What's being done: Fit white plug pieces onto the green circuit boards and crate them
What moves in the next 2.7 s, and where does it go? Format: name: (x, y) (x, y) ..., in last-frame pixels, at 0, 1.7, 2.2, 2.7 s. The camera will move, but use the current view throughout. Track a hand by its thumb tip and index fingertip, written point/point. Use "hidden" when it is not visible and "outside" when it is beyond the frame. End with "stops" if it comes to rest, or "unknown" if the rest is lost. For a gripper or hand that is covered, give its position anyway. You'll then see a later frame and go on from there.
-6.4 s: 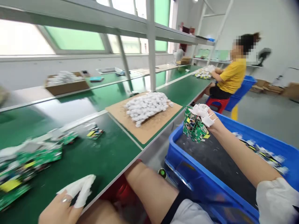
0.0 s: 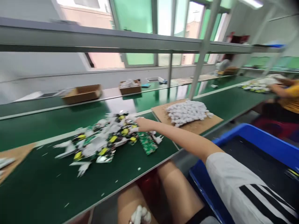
handful of circuit boards with yellow transformers: hidden outside (294, 206) hidden
right hand: (137, 130)/(134, 126) outside (295, 196)/(296, 195) unknown

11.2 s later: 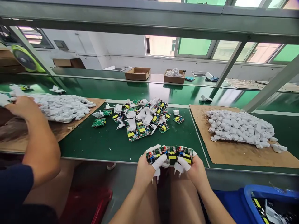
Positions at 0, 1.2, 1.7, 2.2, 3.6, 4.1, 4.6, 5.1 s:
green circuit board strip with white plugs: (170, 155) (168, 171) hidden hidden hidden hidden hidden hidden
green circuit board strip with white plugs: hidden hidden hidden hidden (168, 164) (168, 164) (164, 166) (168, 175)
right hand: (178, 159)/(180, 151) (184, 162)/(175, 163) (182, 117)/(186, 117) (161, 104)/(164, 104) (177, 163)/(178, 152) (181, 161)/(179, 152) (188, 157)/(180, 155) (176, 173)/(171, 160)

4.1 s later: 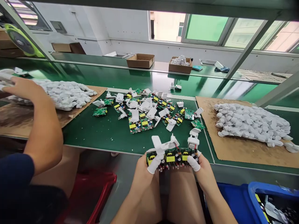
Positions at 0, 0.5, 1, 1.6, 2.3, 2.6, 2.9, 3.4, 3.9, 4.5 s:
green circuit board strip with white plugs: (171, 158) (167, 160) (171, 169) (165, 166) hidden hidden hidden hidden hidden hidden
short circuit board strip with white plugs: hidden hidden hidden hidden hidden hidden (145, 131) (166, 158) (170, 174) hidden
left hand: (162, 155)/(161, 151) (153, 151)/(157, 145) unknown
right hand: (186, 156)/(183, 146) (194, 153)/(185, 150) (180, 168)/(174, 154) (191, 164)/(178, 158) (187, 106)/(189, 106) (154, 136)/(154, 136) (161, 150)/(160, 143) (170, 159)/(169, 157) (183, 171)/(176, 170) (187, 111)/(191, 107)

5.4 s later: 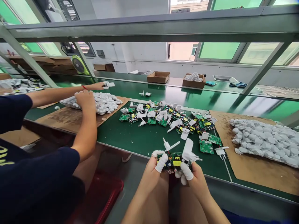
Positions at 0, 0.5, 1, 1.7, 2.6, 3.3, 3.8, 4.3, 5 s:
green circuit board strip with white plugs: hidden hidden hidden hidden (191, 171) (187, 166) (184, 163) (184, 164) hidden
left hand: (165, 156)/(166, 153) (165, 151)/(168, 161) unknown
right hand: (180, 162)/(175, 162) (188, 159)/(179, 171) (212, 119)/(215, 118) (183, 117)/(183, 114) (211, 173)/(209, 156) (200, 171)/(198, 162) (202, 167)/(194, 152) (205, 164)/(190, 162) (189, 152)/(186, 141)

